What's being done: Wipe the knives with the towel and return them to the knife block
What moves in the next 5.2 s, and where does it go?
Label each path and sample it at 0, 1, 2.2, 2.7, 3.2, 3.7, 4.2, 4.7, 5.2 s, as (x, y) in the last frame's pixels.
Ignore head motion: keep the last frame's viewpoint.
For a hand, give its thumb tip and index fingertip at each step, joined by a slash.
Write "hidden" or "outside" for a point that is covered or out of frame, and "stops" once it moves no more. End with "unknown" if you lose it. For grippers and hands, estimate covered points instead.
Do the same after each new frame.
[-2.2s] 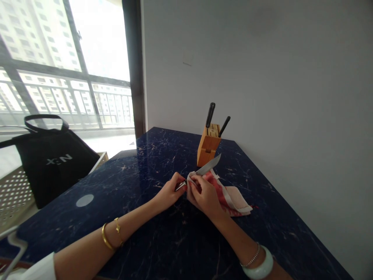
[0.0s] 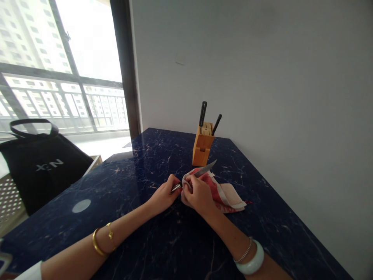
large knife with black and steel handle: (196, 174) (191, 179) (193, 171) (186, 167) (177, 165) (171, 170) (165, 166) (167, 171) (167, 171)
left hand: (182, 188)/(181, 186) (181, 189)/(181, 188) (181, 187)/(181, 186) (173, 175)/(180, 171) unknown
right hand: (187, 184)/(185, 182) (204, 172)/(201, 169) (193, 179)/(189, 176) (183, 184)/(181, 175) (178, 192)/(180, 175) (182, 195)/(180, 177) (185, 182)/(180, 181) (183, 187)/(184, 183) (181, 187)/(181, 186)

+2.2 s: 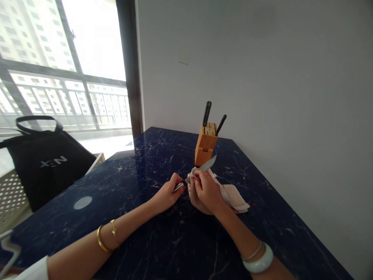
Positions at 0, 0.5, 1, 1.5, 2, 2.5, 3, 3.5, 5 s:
large knife with black and steel handle: (197, 171) (190, 167) (180, 165) (174, 170) (169, 166) (170, 170) (170, 170) (168, 169) (167, 160)
red and white towel: (223, 194) (221, 192) (218, 192) (217, 193) (216, 192) (216, 192) (216, 192) (216, 192) (211, 195)
left hand: (185, 187)/(184, 186) (176, 175)/(184, 170) unknown
right hand: (197, 179)/(193, 176) (187, 184)/(184, 175) (182, 192)/(183, 175) (185, 195)/(183, 177) (188, 182)/(184, 181) (186, 187)/(187, 183) (184, 187)/(184, 186) (187, 191)/(188, 190) (185, 187)/(183, 194)

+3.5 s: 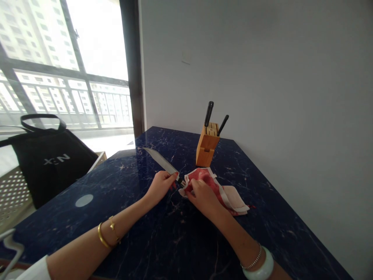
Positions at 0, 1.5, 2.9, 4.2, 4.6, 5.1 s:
large knife with black and steel handle: (170, 168) (169, 159) (173, 166) (164, 165) (158, 162) (166, 172)
red and white towel: (218, 192) (212, 195) (211, 194) (212, 195) (206, 195) (198, 194)
left hand: (179, 173)/(175, 186) (168, 159)/(174, 157) (179, 170)/(182, 170) (162, 159)/(163, 157) (155, 158)/(156, 156) (165, 163)/(167, 162)
right hand: (189, 190)/(189, 190) (187, 187)/(185, 193) (184, 185)/(185, 191) (185, 192)/(186, 191) (191, 179)/(193, 165) (172, 185)/(166, 176)

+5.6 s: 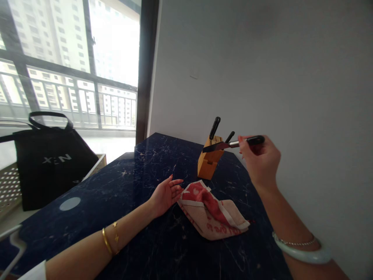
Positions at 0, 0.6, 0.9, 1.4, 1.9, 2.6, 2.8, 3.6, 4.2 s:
large knife with black and steel handle: (232, 145) (249, 127) (250, 126) (245, 124) (251, 126) (229, 131) (223, 141) stops
small black-handled knife: (228, 139) (228, 139) (228, 139) (228, 139) (228, 139) (228, 139) (228, 139) (226, 142) (252, 120)
left hand: (174, 176)/(181, 180) (176, 178)/(180, 186) stops
right hand: (240, 140)/(242, 140) (259, 113)/(268, 121) (259, 112)/(267, 119) (255, 108)/(262, 116) (262, 112)/(268, 120) (230, 117)/(238, 122) (222, 126)/(232, 128) (225, 131)/(229, 138) (273, 106)/(262, 108)

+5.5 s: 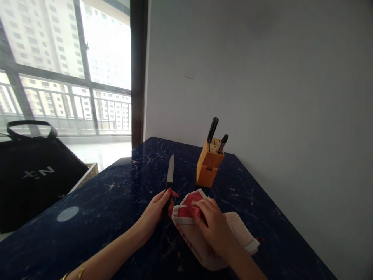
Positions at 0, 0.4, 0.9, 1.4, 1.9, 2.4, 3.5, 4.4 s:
small black-handled knife: (170, 184) (183, 195) (191, 206) (189, 206) (189, 209) (189, 206) (187, 208) (187, 205)
left hand: (172, 189)/(177, 197) (179, 198)/(183, 210) (188, 214)/(189, 224) (189, 214)/(188, 224) (189, 215)/(189, 227) (189, 213)/(189, 224) stops
right hand: (196, 215)/(190, 206) (198, 212)/(202, 216) (200, 202)/(199, 205) (194, 209)/(191, 205) (195, 211)/(192, 213) (196, 212)/(194, 214) (196, 211)/(192, 212) (197, 210)/(193, 210)

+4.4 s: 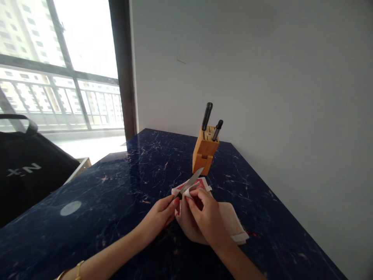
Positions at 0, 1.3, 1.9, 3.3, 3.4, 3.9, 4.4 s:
small black-handled knife: (181, 193) (183, 201) (185, 202) (184, 202) (184, 200) (182, 195) (183, 198)
left hand: (183, 199)/(181, 210) (184, 204)/(181, 217) (184, 205)/(181, 220) (183, 206)/(180, 221) (183, 206)/(180, 220) (181, 200)/(181, 214) (181, 205)/(178, 216)
right hand: (191, 198)/(187, 198) (196, 193)/(191, 190) (213, 180)/(210, 179) (209, 183)/(207, 181) (206, 184)/(205, 181) (206, 184)/(204, 182) (190, 197)/(186, 196)

